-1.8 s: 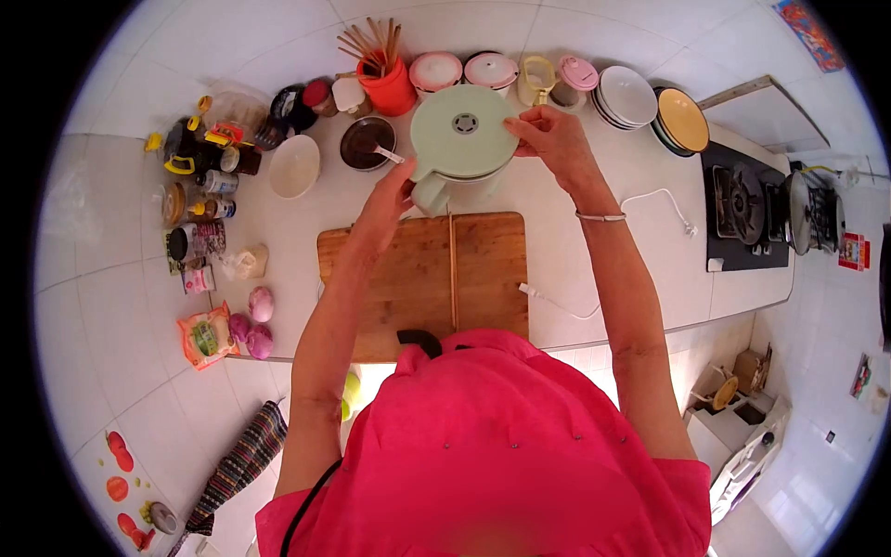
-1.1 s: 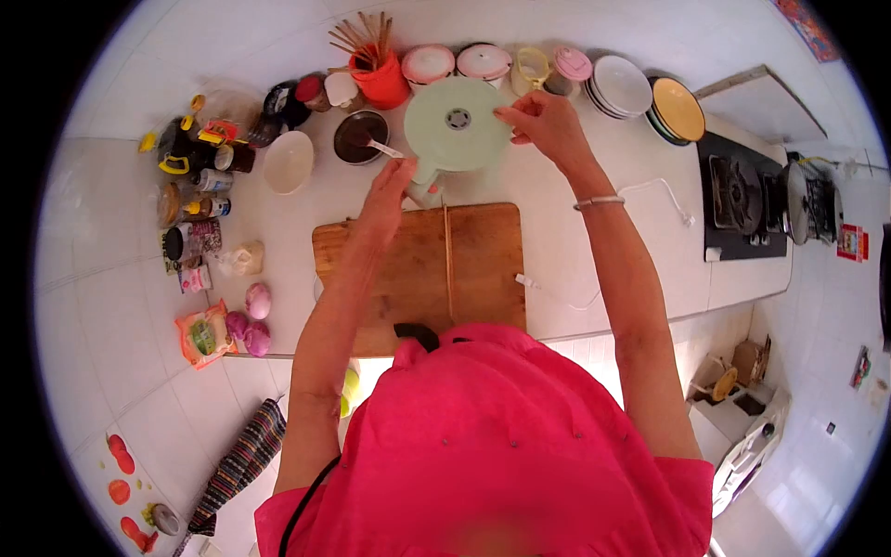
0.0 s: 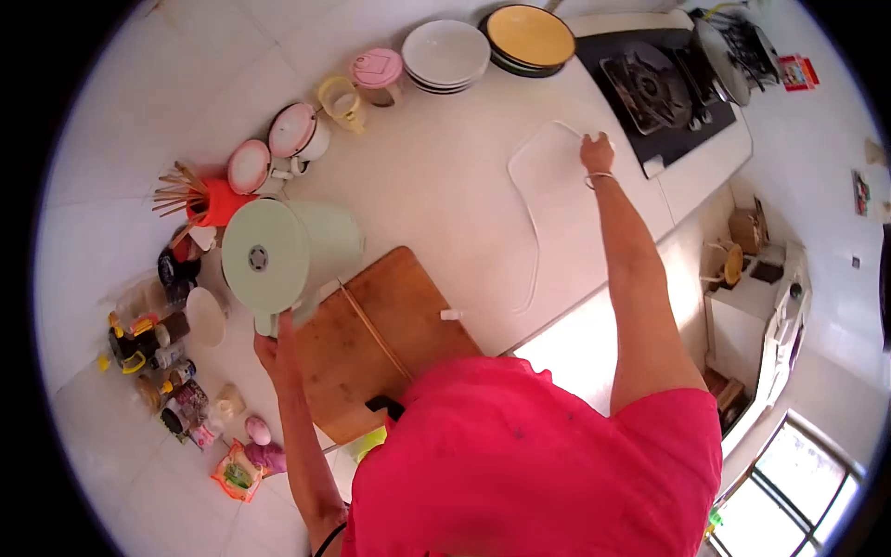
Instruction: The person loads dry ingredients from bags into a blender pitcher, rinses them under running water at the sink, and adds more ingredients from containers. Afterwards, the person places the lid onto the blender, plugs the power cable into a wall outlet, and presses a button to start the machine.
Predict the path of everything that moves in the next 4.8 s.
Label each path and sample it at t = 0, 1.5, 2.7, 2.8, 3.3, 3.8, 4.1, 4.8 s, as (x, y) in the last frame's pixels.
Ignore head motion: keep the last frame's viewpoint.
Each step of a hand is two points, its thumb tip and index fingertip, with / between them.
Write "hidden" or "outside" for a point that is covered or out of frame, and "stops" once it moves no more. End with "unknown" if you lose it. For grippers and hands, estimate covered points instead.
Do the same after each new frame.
white power cable: (525, 205) (334, 191) (266, 109) (262, 107) (276, 95) (307, 102) (320, 105) (275, 262)
left hand: (282, 307)/(275, 292) (284, 324)/(283, 312) (288, 323)/(287, 316) (289, 320)/(288, 314) (288, 321)/(289, 318) (287, 319)/(287, 315) (289, 320)/(272, 311) (432, 372)/(424, 346)
right hand: (586, 134)/(598, 134) outside unknown

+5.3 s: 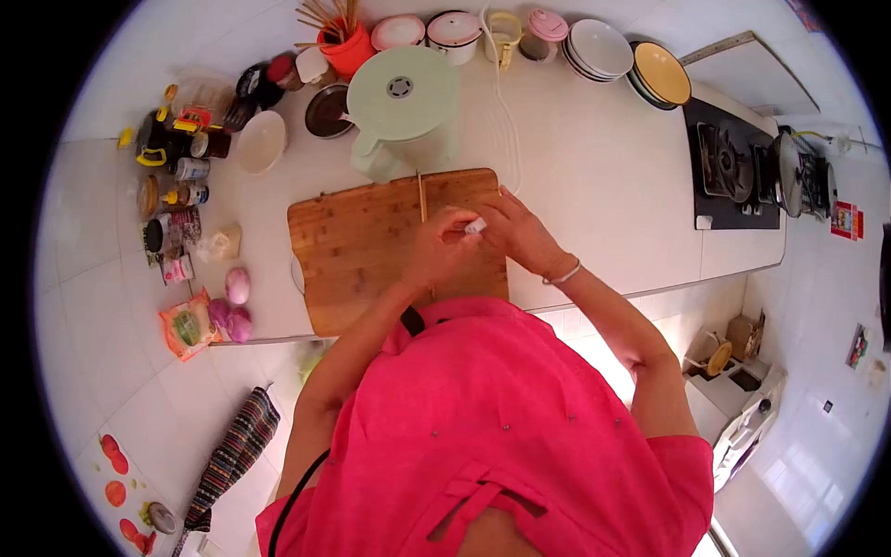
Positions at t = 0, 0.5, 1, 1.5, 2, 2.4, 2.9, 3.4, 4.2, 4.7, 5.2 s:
pale green blender pitcher: (416, 134) (416, 134) (419, 124) (452, 110) (456, 113) (455, 112) (451, 114) (455, 111) (445, 116) (452, 112) (419, 134)
white power cable: (497, 81) (534, 72) (543, 54) (541, 42) (527, 43) (525, 45) (522, 43) (524, 42) (530, 40) stops
left hand: (476, 236)/(479, 219) (377, 166)/(354, 150) (394, 156)/(387, 155) (460, 141)/(451, 139) (465, 146)/(453, 132) (463, 146)/(452, 134) (457, 148)/(447, 136) (463, 144)/(448, 128) (445, 165)/(433, 137) (455, 156)/(432, 134) (378, 145)/(369, 133)
right hand: (486, 232)/(476, 206) (502, 187)/(499, 152) (511, 164)/(514, 159) (509, 131)/(515, 137) (500, 118)/(504, 124) (498, 116)/(503, 123) (496, 118)/(499, 122) (497, 119)/(500, 122) (499, 115)/(503, 115) (503, 126)/(503, 115) (496, 127)/(499, 117)

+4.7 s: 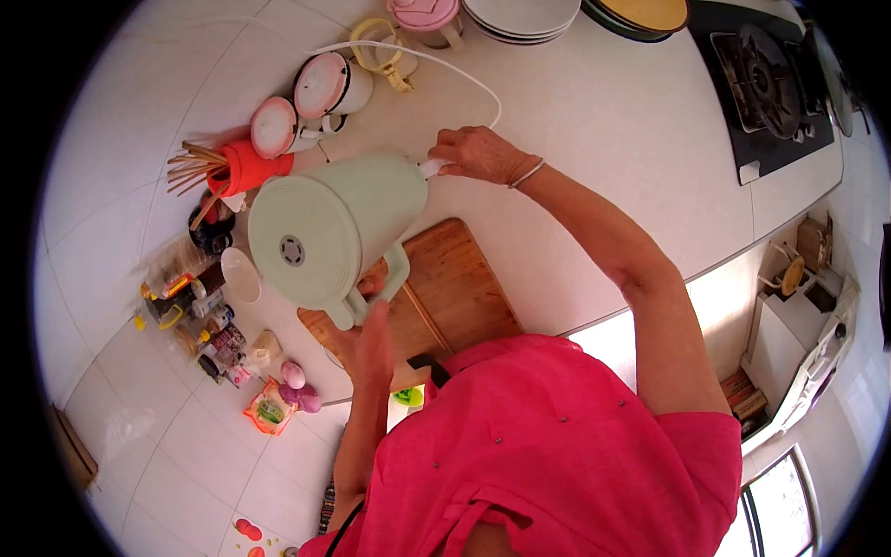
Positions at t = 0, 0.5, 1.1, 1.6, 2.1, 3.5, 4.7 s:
white power cable: (411, 52) (412, 51) (388, 50) (325, 29) stops
left hand: (380, 299)/(346, 281) (322, 274)/(312, 255) (340, 276)/(329, 252) (358, 279)/(302, 254) (355, 273)/(332, 244) (356, 250)/(331, 221) (364, 261)/(337, 231)
right hand: (444, 173)/(437, 158) (435, 180)/(434, 163) (435, 180)/(426, 164) (458, 268)/(448, 252) (453, 243)/(454, 225) (447, 233)/(449, 218) (447, 235)/(449, 216)

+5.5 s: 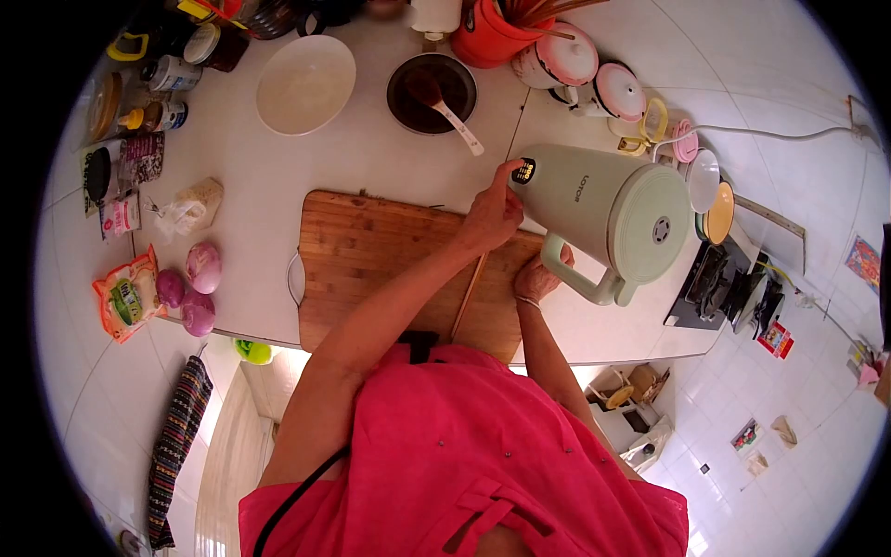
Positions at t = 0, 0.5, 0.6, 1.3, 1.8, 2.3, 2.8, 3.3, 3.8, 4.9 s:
pair of wooden chopsticks: (469, 292) (469, 292) (469, 292) (469, 292) (469, 292) (469, 292) (469, 292) (469, 292) (469, 292) (460, 272)
left hand: (517, 212)/(519, 164) (511, 218)/(508, 169) (510, 219)/(506, 170) (508, 216)/(503, 169) (504, 214)/(497, 169) (495, 230)/(492, 195) (520, 178)/(530, 154) (464, 239)/(468, 218) (395, 320)/(395, 306) (430, 364)/(427, 356)
right hand: (547, 248)/(561, 240) (548, 248)/(562, 241) (548, 248)/(562, 242) (548, 247)/(563, 240) (548, 246)/(564, 240) (547, 248)/(563, 240) (551, 253)/(569, 243) (545, 253)/(552, 242) (545, 275)/(563, 256) (461, 316)/(469, 313)

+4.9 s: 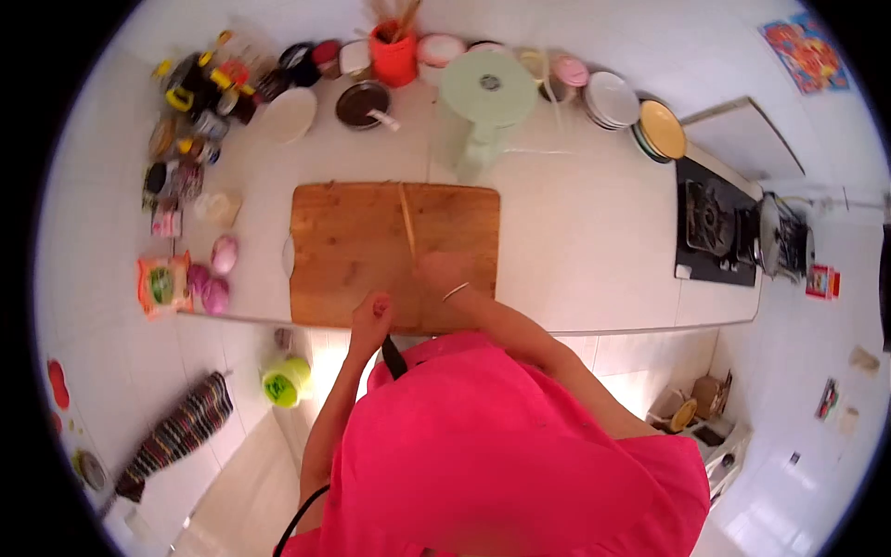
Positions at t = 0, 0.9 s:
left hand: (388, 305)/(386, 299) (418, 275)/(404, 279)
right hand: (418, 265)/(429, 267) (457, 242)/(464, 220)

